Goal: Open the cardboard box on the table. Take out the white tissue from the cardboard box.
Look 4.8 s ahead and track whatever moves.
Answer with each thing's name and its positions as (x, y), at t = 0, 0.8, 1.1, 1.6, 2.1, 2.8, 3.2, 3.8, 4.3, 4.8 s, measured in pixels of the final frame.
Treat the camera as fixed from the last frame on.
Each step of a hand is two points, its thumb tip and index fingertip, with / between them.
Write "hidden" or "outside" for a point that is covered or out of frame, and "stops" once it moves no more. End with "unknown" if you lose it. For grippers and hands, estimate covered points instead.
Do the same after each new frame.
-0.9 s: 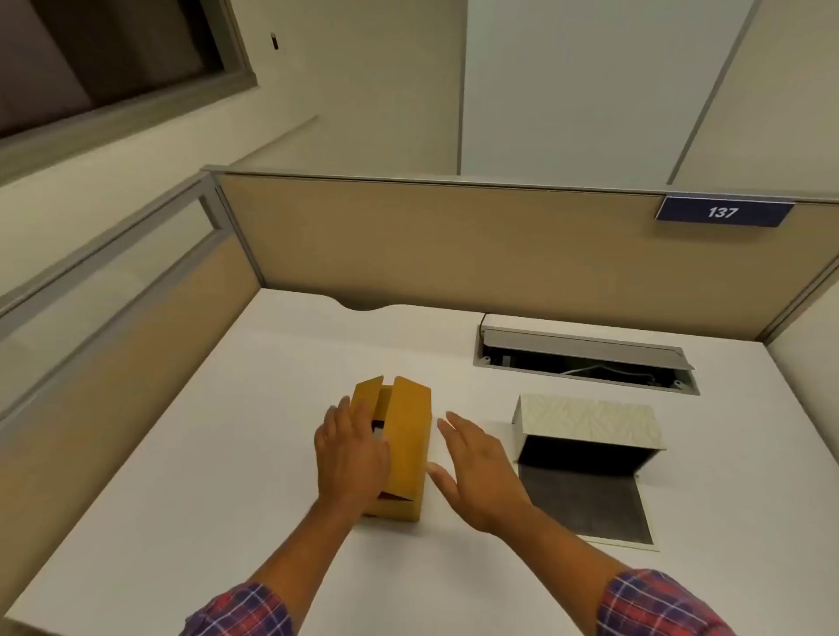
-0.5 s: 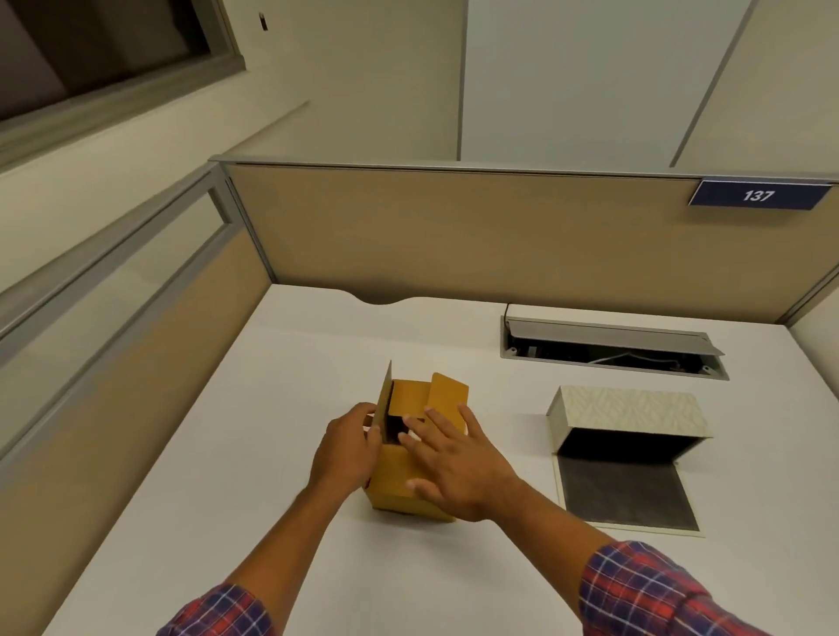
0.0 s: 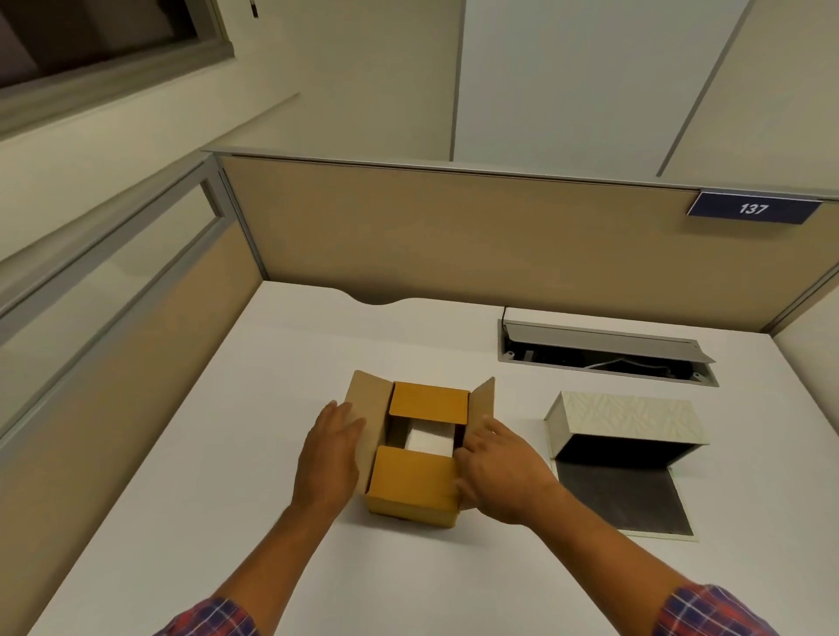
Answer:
yellow-brown cardboard box: (419, 450) (419, 455) (417, 467) (418, 466) (417, 470) (418, 461) (417, 459) (418, 460) (415, 467) (402, 456)
stack of white tissues: (430, 438) (430, 438) (430, 438) (430, 438) (430, 438) (431, 447) (432, 449) (435, 449) (407, 425) (439, 418)
left hand: (345, 460)/(358, 428) (388, 498)/(376, 425) (383, 518)/(370, 426) (385, 514)/(369, 424) (396, 502)/(372, 418) (444, 444)/(417, 450) (449, 434)/(423, 447) (452, 430)/(434, 440) (398, 405)/(408, 411) (417, 397)/(445, 392)
right hand: (456, 480)/(471, 469) (431, 476)/(448, 492) (434, 464)/(442, 408) (441, 419)/(449, 379) (443, 415)/(449, 384) (453, 470)/(469, 428) (454, 471)/(469, 429) (457, 461)/(470, 427) (458, 423)/(464, 405) (440, 440)/(472, 392)

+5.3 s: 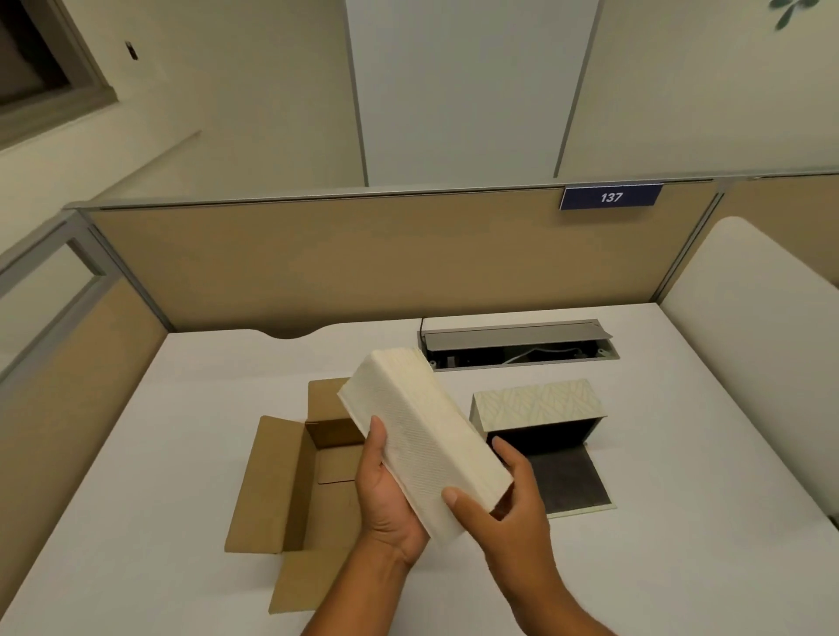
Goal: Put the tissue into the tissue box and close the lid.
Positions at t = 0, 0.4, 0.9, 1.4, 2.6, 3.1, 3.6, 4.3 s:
stack of white tissues: (423, 439) (541, 456) (590, 489) (564, 450) (589, 448) stops
patterned cream tissue box: (540, 426) (540, 426) (540, 426) (540, 426) (544, 414) (553, 440) (560, 462) (548, 463)
left hand: (387, 421)/(420, 407) (460, 424)/(458, 421) (518, 486)/(518, 497) (499, 454)/(488, 467) (493, 441)/(508, 417) (499, 472)/(504, 453) (505, 477)/(519, 518) (502, 477)/(492, 494)
right hand: (446, 496)/(490, 436) (579, 456)/(573, 457) (620, 465)/(614, 472) (592, 436)/(587, 445) (612, 406)/(601, 404) (630, 443)/(617, 440) (635, 465)/(635, 512) (618, 476)/(611, 506)

